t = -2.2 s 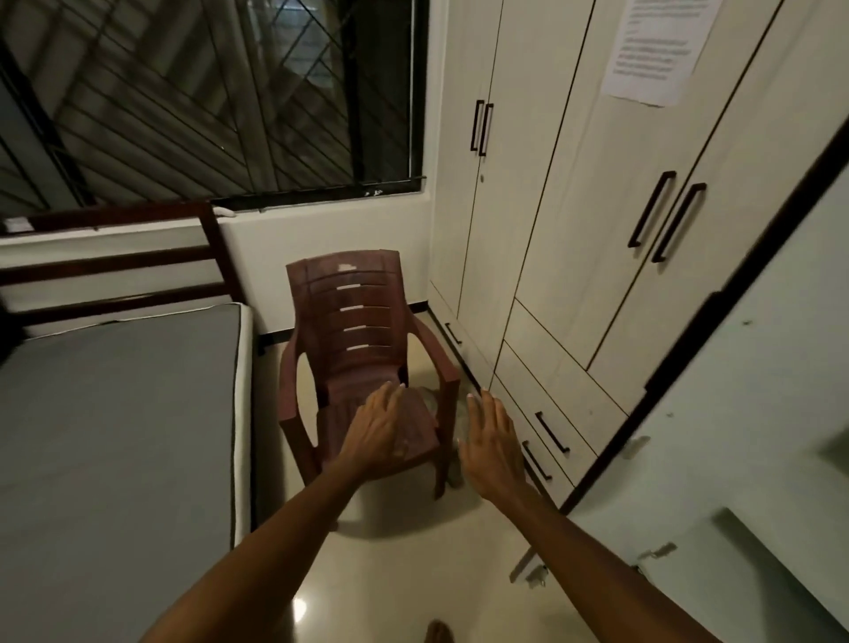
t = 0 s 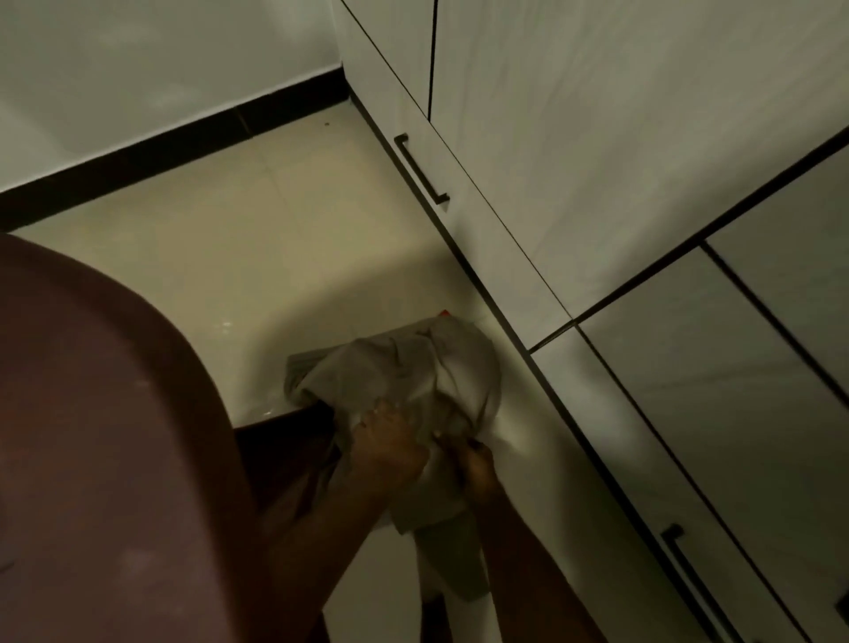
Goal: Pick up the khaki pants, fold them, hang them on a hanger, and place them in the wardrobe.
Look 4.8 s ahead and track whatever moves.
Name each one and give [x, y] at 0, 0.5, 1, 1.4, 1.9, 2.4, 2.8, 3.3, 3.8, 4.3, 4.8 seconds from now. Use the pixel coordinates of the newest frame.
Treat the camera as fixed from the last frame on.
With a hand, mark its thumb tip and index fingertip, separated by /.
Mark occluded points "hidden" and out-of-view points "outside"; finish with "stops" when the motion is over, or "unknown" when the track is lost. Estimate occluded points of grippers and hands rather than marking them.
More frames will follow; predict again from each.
khaki pants: [414, 398] [408, 405] [512, 409] hidden hidden hidden hidden hidden hidden hidden hidden
red cloth: [444, 314] [446, 325] [318, 390] [35, 535] hidden outside stops
left hand: [419, 434]/[392, 393] [425, 425]/[411, 396] [177, 605]/[216, 504] unknown
right hand: [427, 435]/[432, 448] [427, 421]/[421, 422] [539, 380]/[539, 372] unknown

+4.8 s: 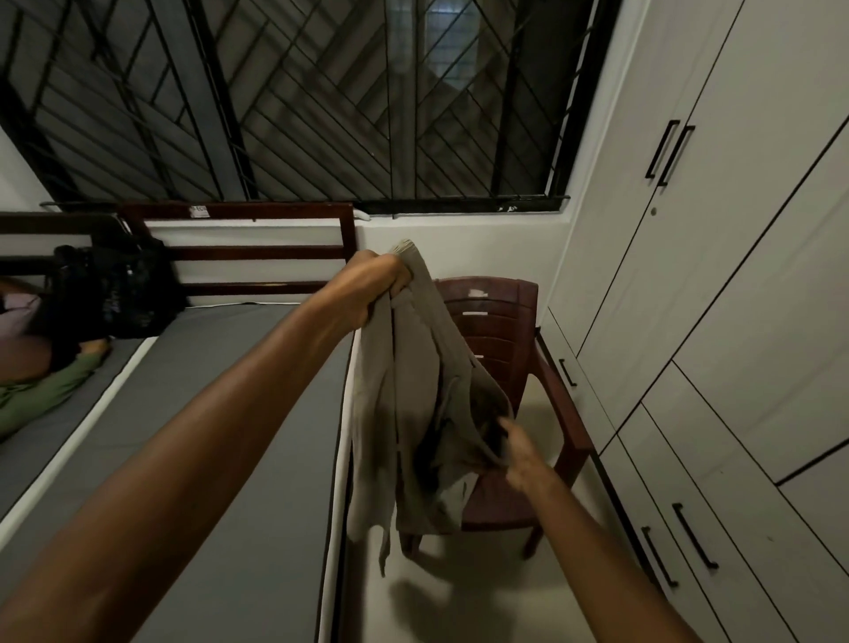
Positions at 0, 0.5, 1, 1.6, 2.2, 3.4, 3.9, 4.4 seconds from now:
khaki pants: [418, 404] [448, 392] [463, 385] [385, 412] [152, 460] [247, 468] [251, 477] [247, 483]
left hand: [401, 288]/[406, 281] [362, 297]/[363, 291] [370, 303]/[367, 313] [305, 298]/[311, 307] [47, 291]/[63, 284] [173, 394]/[159, 388] [226, 546]/[205, 564] [215, 557]/[215, 562]
right hand: [494, 418]/[481, 422] [533, 378]/[528, 359] [546, 294]/[543, 294] [457, 276]/[450, 283] [231, 314]/[210, 308] [301, 381]/[305, 381] [278, 513]/[300, 524] [277, 563]/[274, 562]

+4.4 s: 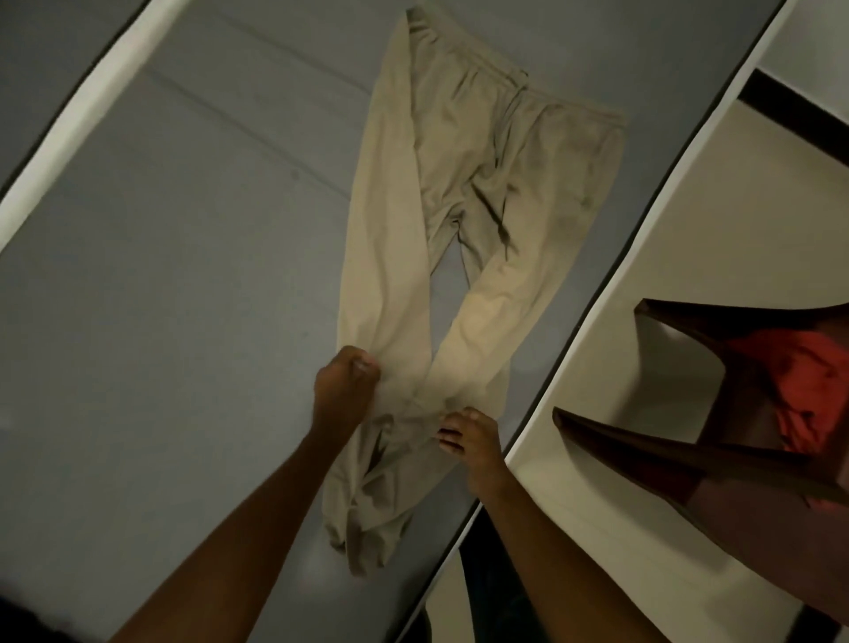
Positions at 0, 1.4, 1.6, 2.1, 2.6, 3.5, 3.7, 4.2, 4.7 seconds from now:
khaki pants: [451, 272] [423, 270] [423, 264] [415, 273] [404, 287] [379, 342] [376, 337] [372, 330] [367, 333]
left hand: [370, 364]/[368, 372] [228, 322]/[227, 322] [194, 336]/[144, 329] [307, 410]/[302, 382] [120, 538]/[110, 523] [276, 570]/[259, 577] [262, 578]/[251, 582] [238, 562]/[227, 591] [187, 578]/[180, 578]
right hand: [448, 422]/[445, 420] [456, 460]/[443, 453] [468, 461]/[454, 462] [438, 515]/[432, 498] [420, 564]/[422, 541] [368, 602]/[376, 584] [361, 600]/[372, 582] [359, 577]/[371, 579] [292, 639]/[284, 616]

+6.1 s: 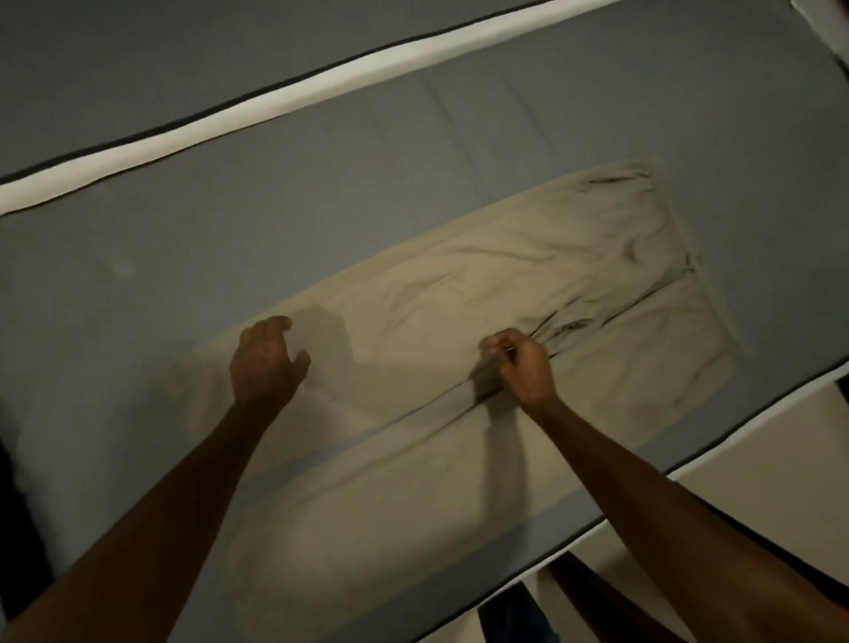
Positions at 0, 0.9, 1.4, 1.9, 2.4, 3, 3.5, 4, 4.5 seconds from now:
khaki pants: [464, 378] [489, 350] [514, 366] [523, 425] [515, 433] [525, 437] [518, 448] [510, 450] [504, 443]
left hand: [310, 352]/[289, 328] [373, 290]/[351, 284] [334, 389]/[323, 385] [385, 567]/[372, 553] [384, 610]/[366, 583] [354, 617]/[320, 617] [267, 570]/[226, 607] [227, 583]/[233, 599] [246, 592]/[244, 623]
right hand: [506, 346]/[496, 341] [611, 197]/[622, 187] [700, 260]/[713, 253] [750, 370]/[755, 368] [724, 410]/[736, 413] [594, 497]/[580, 471] [569, 488]/[556, 471] [578, 513]/[563, 492] [491, 583]/[451, 543]

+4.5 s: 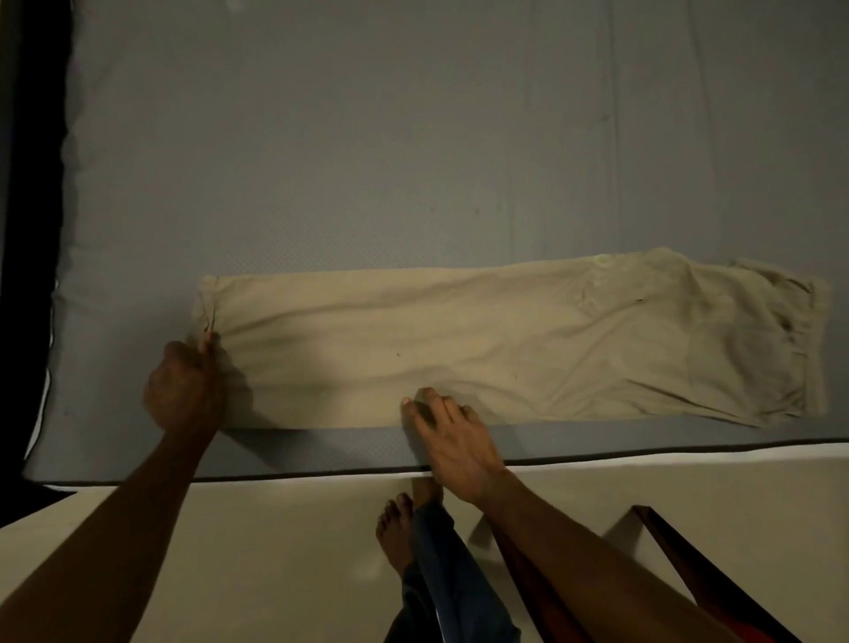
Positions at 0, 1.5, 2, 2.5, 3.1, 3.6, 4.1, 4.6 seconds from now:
khaki pants: [511, 345] [499, 340] [517, 344] [516, 339] [572, 334] [653, 334] [680, 355] [665, 339]
left hand: [206, 339]/[192, 370] [196, 279]/[196, 317] [211, 305]/[200, 339] [184, 315]/[196, 335] [305, 287]/[328, 305] [694, 287]/[687, 318] outside [586, 267]/[589, 225]
right hand: [438, 461]/[416, 405] [629, 366]/[682, 357] [514, 389]/[540, 335] [211, 454]/[272, 359] [338, 429]/[354, 386] [673, 426]/[673, 409] [831, 403]/outside [615, 414]/[605, 425]

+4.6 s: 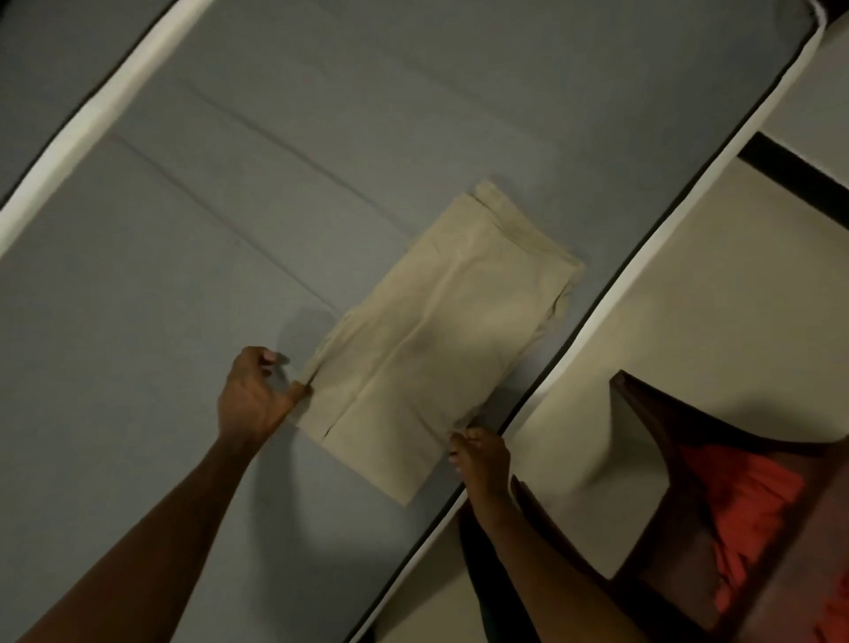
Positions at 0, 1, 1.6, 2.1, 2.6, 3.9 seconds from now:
khaki pants: [435, 338] [431, 347] [403, 387] [399, 394] stops
left hand: [308, 388]/[279, 361] [283, 427]/[277, 413] [248, 481]/[250, 470] [264, 494]/[237, 489] [236, 499]/[236, 482] [233, 489]/[232, 474]
right hand: [448, 435]/[450, 450] [410, 494]/[411, 481] [365, 549]/[373, 530] [367, 547]/[373, 529] [374, 555]/[377, 539] [359, 571]/[372, 564]

